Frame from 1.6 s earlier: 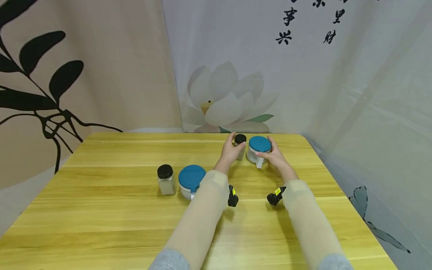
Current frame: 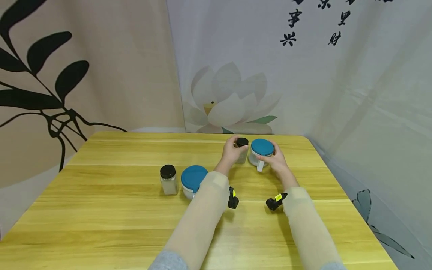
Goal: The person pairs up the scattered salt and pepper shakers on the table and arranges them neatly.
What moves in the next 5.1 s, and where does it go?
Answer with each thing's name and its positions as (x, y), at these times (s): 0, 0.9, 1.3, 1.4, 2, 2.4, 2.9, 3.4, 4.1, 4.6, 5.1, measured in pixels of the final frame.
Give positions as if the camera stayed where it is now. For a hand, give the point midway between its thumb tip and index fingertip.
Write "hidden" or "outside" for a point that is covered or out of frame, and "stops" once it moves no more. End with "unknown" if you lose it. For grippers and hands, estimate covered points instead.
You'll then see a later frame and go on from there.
glass shaker with black lid: (242, 150) (240, 149) (241, 149) (241, 149) (241, 150) (243, 151) (245, 152) (246, 153) (247, 157) (247, 161) (248, 164)
white seasoning pot with blue lid: (261, 153) (262, 153) (263, 153) (263, 153) (265, 155) (267, 157) (268, 159) (270, 161) (270, 163) (273, 165) (273, 167)
left hand: (240, 141) (239, 140) (240, 140) (239, 140) (240, 141) (241, 142) (244, 143) (245, 144) (246, 149) (246, 152) (247, 156)
right hand: (260, 147) (260, 147) (261, 148) (261, 148) (264, 150) (266, 151) (266, 154) (268, 156) (269, 158) (272, 160) (271, 162)

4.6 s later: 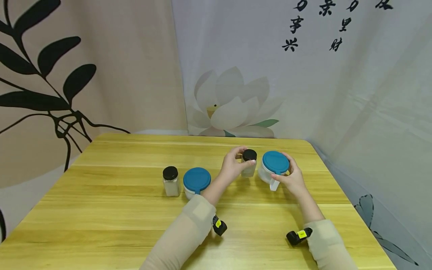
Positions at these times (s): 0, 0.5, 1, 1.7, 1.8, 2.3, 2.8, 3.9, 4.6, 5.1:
glass shaker with black lid: (248, 164) (249, 167) (248, 170) (246, 175) (246, 175) (244, 177) (244, 178) stops
white seasoning pot with blue lid: (274, 168) (274, 170) (275, 172) (274, 175) (273, 175) (271, 177) (269, 178) (268, 183) stops
left hand: (248, 155) (248, 158) (248, 162) (245, 166) (245, 166) (243, 168) (243, 169) stops
right hand: (273, 163) (273, 165) (273, 166) (272, 170) (272, 170) (270, 172) (269, 174) (267, 178) (267, 180) unknown

